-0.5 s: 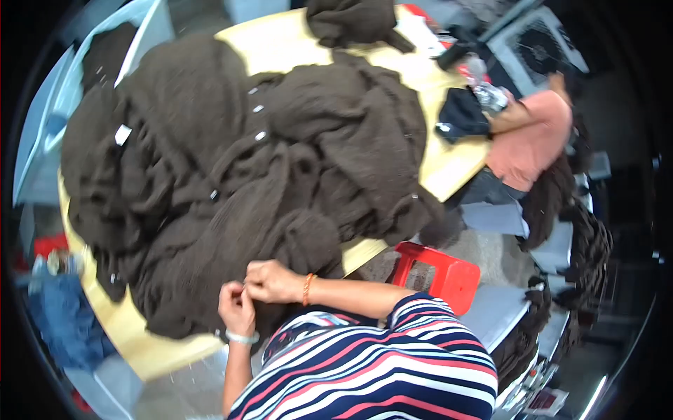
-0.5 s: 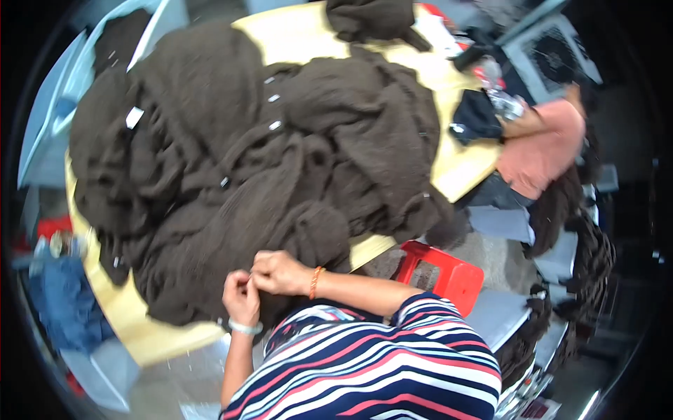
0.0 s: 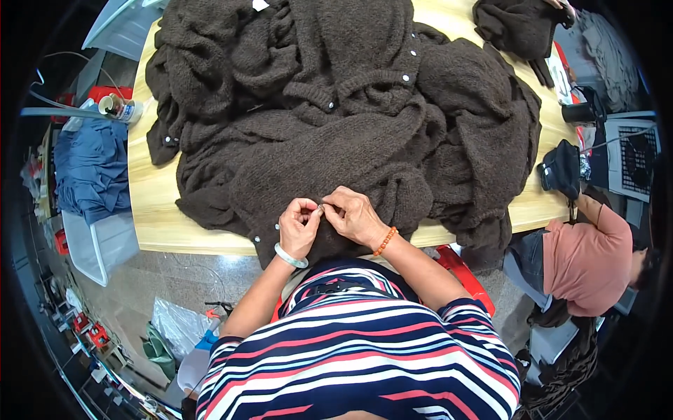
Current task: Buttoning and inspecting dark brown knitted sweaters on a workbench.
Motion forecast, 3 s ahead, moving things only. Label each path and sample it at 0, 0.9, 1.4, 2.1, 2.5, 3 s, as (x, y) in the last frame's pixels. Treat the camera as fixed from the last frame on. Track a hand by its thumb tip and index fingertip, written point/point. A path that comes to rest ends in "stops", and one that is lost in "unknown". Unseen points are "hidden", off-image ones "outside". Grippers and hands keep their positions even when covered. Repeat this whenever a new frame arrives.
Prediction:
dark brown knitted sweater: (326, 176) (322, 173) (333, 169) (317, 71) (324, 42) (324, 42)
dark brown knitted sweater: hidden hidden hidden (213, 197) (213, 197) (299, 183)
left hand: (319, 209)/(316, 206) (306, 212)/(310, 206) (331, 239)/(316, 209) outside (249, 107)/(247, 69) (322, 255)/(320, 224)
right hand: (328, 207)/(327, 202) (323, 210)/(325, 206) (359, 214)/(339, 196) (440, 146)/(435, 133) (394, 185)/(398, 165) (383, 205)/(368, 183)

